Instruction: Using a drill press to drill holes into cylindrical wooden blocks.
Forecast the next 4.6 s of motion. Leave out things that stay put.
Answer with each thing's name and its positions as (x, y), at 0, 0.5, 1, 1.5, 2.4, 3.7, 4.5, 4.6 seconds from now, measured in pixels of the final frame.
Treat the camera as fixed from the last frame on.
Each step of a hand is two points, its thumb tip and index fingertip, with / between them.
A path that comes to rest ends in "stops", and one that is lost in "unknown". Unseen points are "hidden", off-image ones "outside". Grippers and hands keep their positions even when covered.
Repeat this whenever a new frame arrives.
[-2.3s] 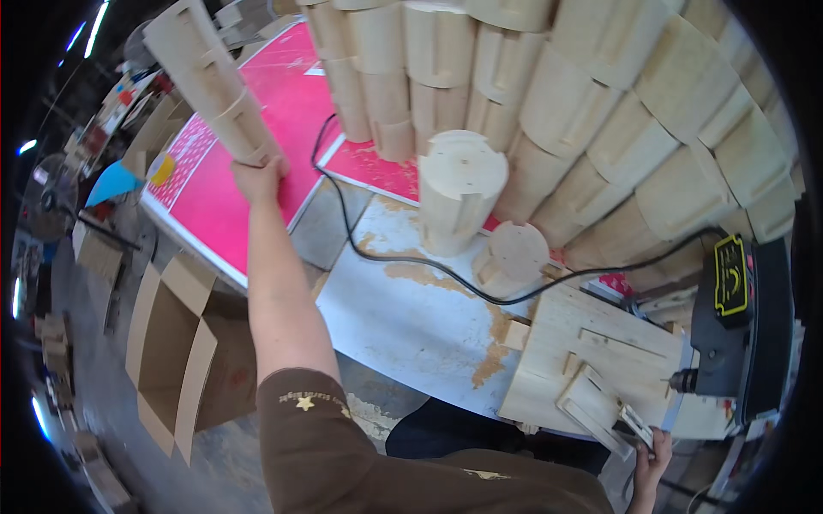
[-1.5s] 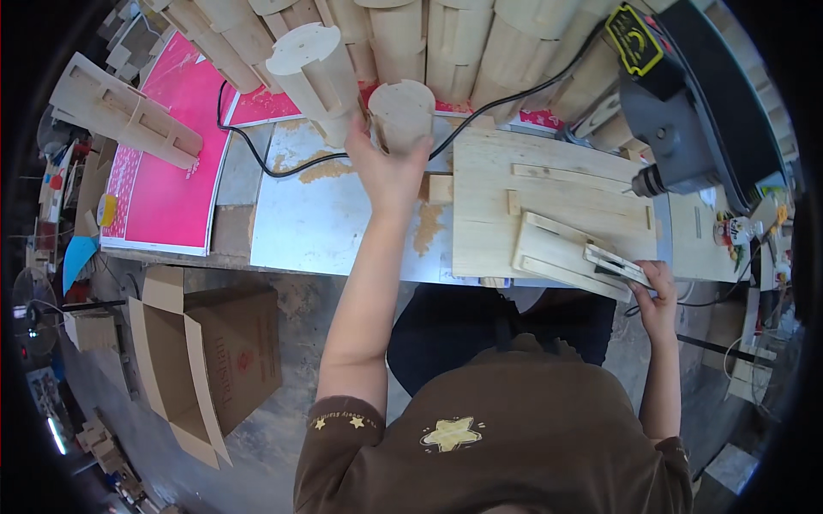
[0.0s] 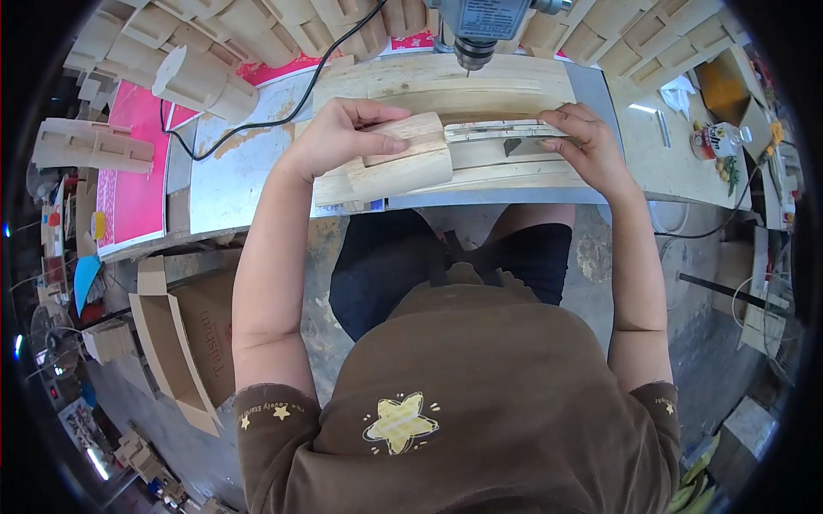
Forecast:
grooved wooden cylinder: (404, 154) (454, 159) (479, 127) (451, 116) (441, 121) (474, 119) (477, 112) (477, 110)
wooden drilling jig: (495, 148) (516, 147) (530, 119) (506, 103) (503, 108) (535, 109) stops
left hand: (401, 147)/(403, 118) (369, 80)/(388, 74) (457, 173)/(426, 125) (420, 152)/(407, 111) (416, 152)/(403, 113) (448, 146)/(434, 111) (458, 138)/(446, 113) (459, 137)/(447, 113)
right hand: (546, 144)/(540, 117) (529, 150)/(525, 120) (548, 127)/(555, 98) (525, 94)/(537, 59) (577, 90)/(573, 80) (588, 85)/(579, 82) outside outside

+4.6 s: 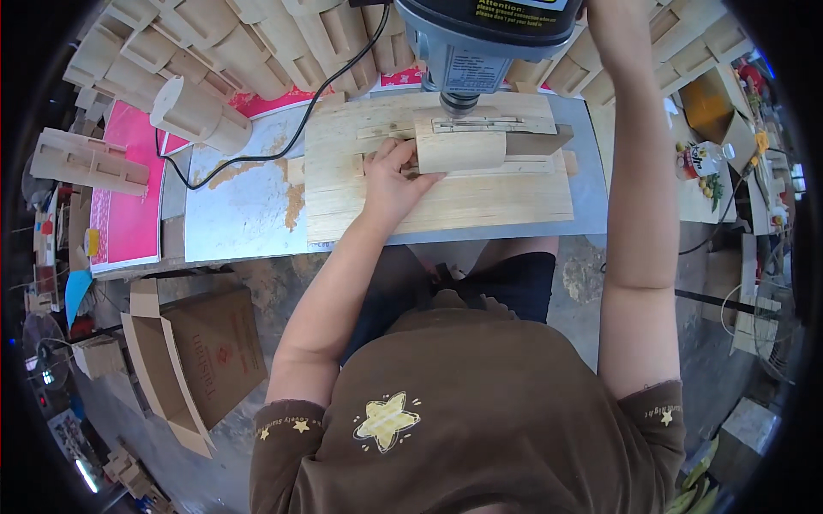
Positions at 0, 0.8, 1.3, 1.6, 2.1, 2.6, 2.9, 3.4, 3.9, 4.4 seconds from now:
grooved wooden cylinder: (460, 143) (340, 202) (381, 206) (427, 185) (457, 163) (432, 144) (424, 147) (430, 147) (428, 147) (461, 144)
wooden drilling jig: (519, 143) (463, 193) (468, 195) (489, 184) (511, 162) (484, 140) (486, 142) (493, 143) (492, 144) (519, 143)
drill press feed lever: hidden hidden hidden hidden hidden hidden hidden (594, 62) (547, 95) (547, 95)
left hand: (442, 175)/(430, 152) (311, 194)/(308, 214) (350, 191)/(349, 213) (392, 189)/(388, 189) (435, 226)/(410, 171) (408, 188)/(389, 151) (404, 188)/(388, 153) (403, 189)/(387, 154) (404, 188)/(390, 153) (434, 183)/(419, 147)
right hand: outside (507, 185)/(512, 161) (509, 188)/(514, 164) (515, 187)/(519, 162) (517, 170)/(514, 135) (494, 145)/(495, 102) (610, 30)/(618, 7) (605, 45)/(602, 38) (528, 136)/(526, 125) outside

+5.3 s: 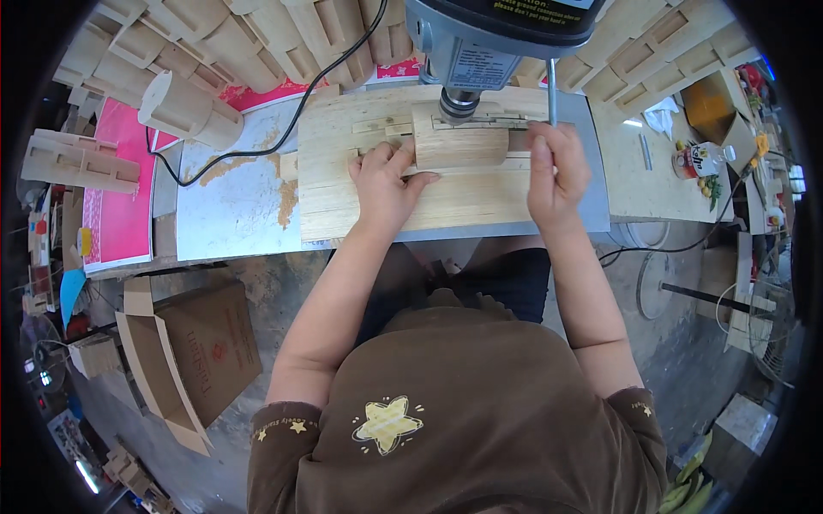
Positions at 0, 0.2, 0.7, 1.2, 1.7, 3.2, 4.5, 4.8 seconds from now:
grooved wooden cylinder: (460, 140) (459, 139) (461, 136) (398, 169) (371, 217) (430, 142) (460, 139) (453, 139)
wooden drilling jig: (517, 139) (516, 138) (524, 138) (480, 169) (459, 206) (495, 139) (520, 140) (513, 138)
drill press feed lever: (552, 93) (550, 93) hidden hidden hidden hidden hidden (588, 58)
left hand: (432, 179)/(415, 145) (432, 179)/(414, 145) (442, 171)/(425, 141) (378, 203)/(361, 181) (340, 205)/(340, 225) (398, 184)/(389, 149) (429, 178)/(419, 145) (424, 179)/(416, 146)
right hand: (534, 139)/(531, 129) (536, 140)/(531, 130) outside (519, 162)/(520, 139) (501, 196)/(500, 172) outside outside (614, 31)/(598, 38)

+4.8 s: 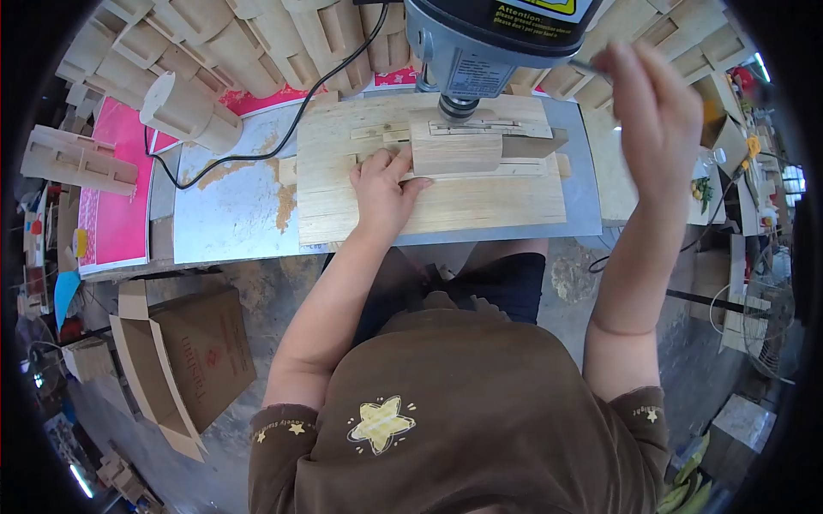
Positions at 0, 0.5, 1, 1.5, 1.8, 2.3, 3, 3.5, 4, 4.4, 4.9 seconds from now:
grooved wooden cylinder: (455, 145) (463, 145) (466, 145) (449, 152) (307, 172) (197, 222) (132, 208) (126, 201) stops
pale grooved wooden cylinder: (175, 104) (175, 104) (175, 104) (175, 104) (175, 104) (175, 104) (175, 104) (175, 104) (178, 98) (214, 103) (366, 221)
wooden drilling jig: (514, 145) (518, 148) (523, 147) (510, 153) (474, 197) (469, 201) (494, 203) (498, 206) (485, 201) (470, 202) (473, 208)
drill press feed lever: (590, 68) (553, 98) hidden hidden hidden hidden hidden hidden hidden hidden hidden
left hand: (426, 184)/(419, 151) (431, 182)/(422, 149) (444, 180)/(428, 148) (425, 181)/(412, 152) (295, 185)/(277, 157) (213, 222)/(184, 214) (150, 205)/(134, 218) (136, 194)/(129, 219) (229, 90)/(172, 113) (254, 128)/(197, 113) (345, 258)/(354, 184)
right hand: (616, 43)/(600, 50) (530, 136)/(527, 120) outside (526, 159)/(526, 136) (539, 200)/(536, 178) (538, 205)/(538, 184) (553, 212)/(554, 196) (557, 221)/(558, 206) (543, 215)/(544, 195) (532, 214)/(535, 193) (526, 204)/(527, 180)

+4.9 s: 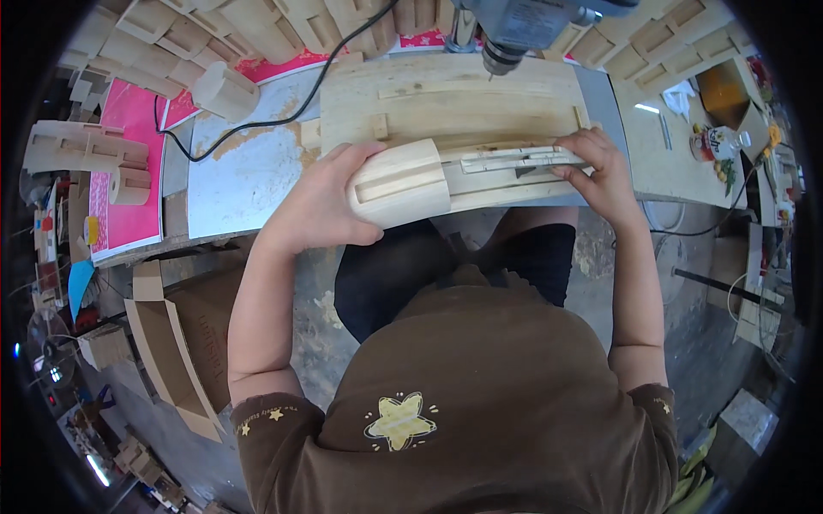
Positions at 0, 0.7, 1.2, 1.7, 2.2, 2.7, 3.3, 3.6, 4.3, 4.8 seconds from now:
pale grooved wooden cylinder: (399, 184) (446, 176) (481, 147) (461, 108) (459, 111) (453, 112) (459, 111) (494, 109) stops
wooden drilling jig: (504, 173) (511, 175) (541, 149) (519, 107) (523, 112) (518, 111) (521, 112) (551, 113) (547, 112) (554, 114)
drill press feed lever: hidden hidden hidden hidden hidden (601, 58) (637, 31) (619, 44) (587, 68) hidden
left hand: (372, 226)/(380, 148) (412, 218)/(428, 137) (460, 197)/(431, 145) (430, 156)/(416, 116) (427, 155)/(417, 117) (422, 155)/(414, 116) (430, 154)/(423, 118) (455, 150)/(448, 112) (452, 150)/(447, 112) (465, 149)/(453, 112)
right hand: (559, 170)/(559, 144) (555, 174)/(553, 149) (551, 155)/(551, 126) (530, 113)/(531, 80) unknown

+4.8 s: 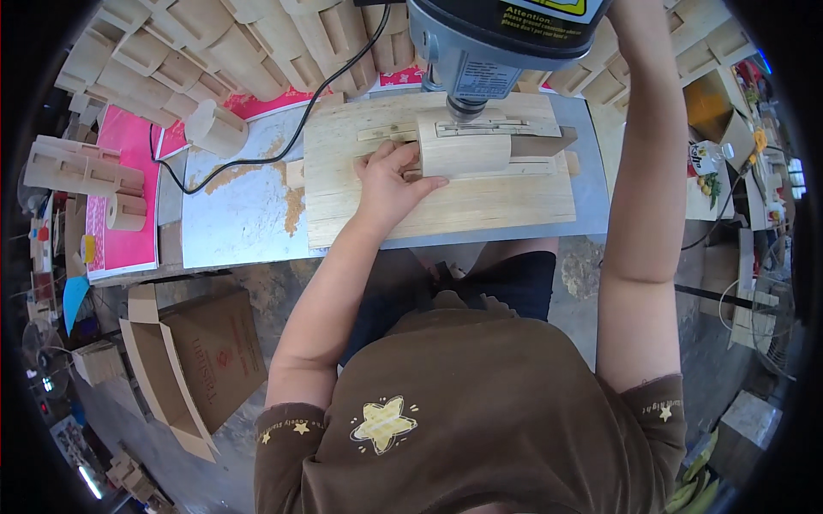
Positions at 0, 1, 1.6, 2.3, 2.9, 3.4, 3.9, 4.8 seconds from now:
pale grooved wooden cylinder: (464, 146) (350, 232) (450, 201) (431, 148) (430, 149) (426, 151) (434, 150) (459, 146)
wooden drilling jig: (523, 145) (460, 219) (507, 199) (483, 142) (492, 147) (489, 147) (496, 146) (516, 145)
drill press feed lever: hidden hidden hidden hidden hidden (556, 101) (598, 55) (549, 99)
left hand: (438, 185)/(426, 150) (310, 223)/(315, 237) (422, 243)/(401, 207) (406, 192)/(387, 152) (403, 190)/(389, 157) (401, 191)/(387, 156) (408, 190)/(392, 156) (430, 186)/(419, 151)
right hand: outside (513, 209)/(515, 186) (513, 202)/(519, 176) (492, 142)/(496, 115) outside (542, 143)/(538, 126) (621, 30)/(604, 33) (535, 142)/(530, 131)

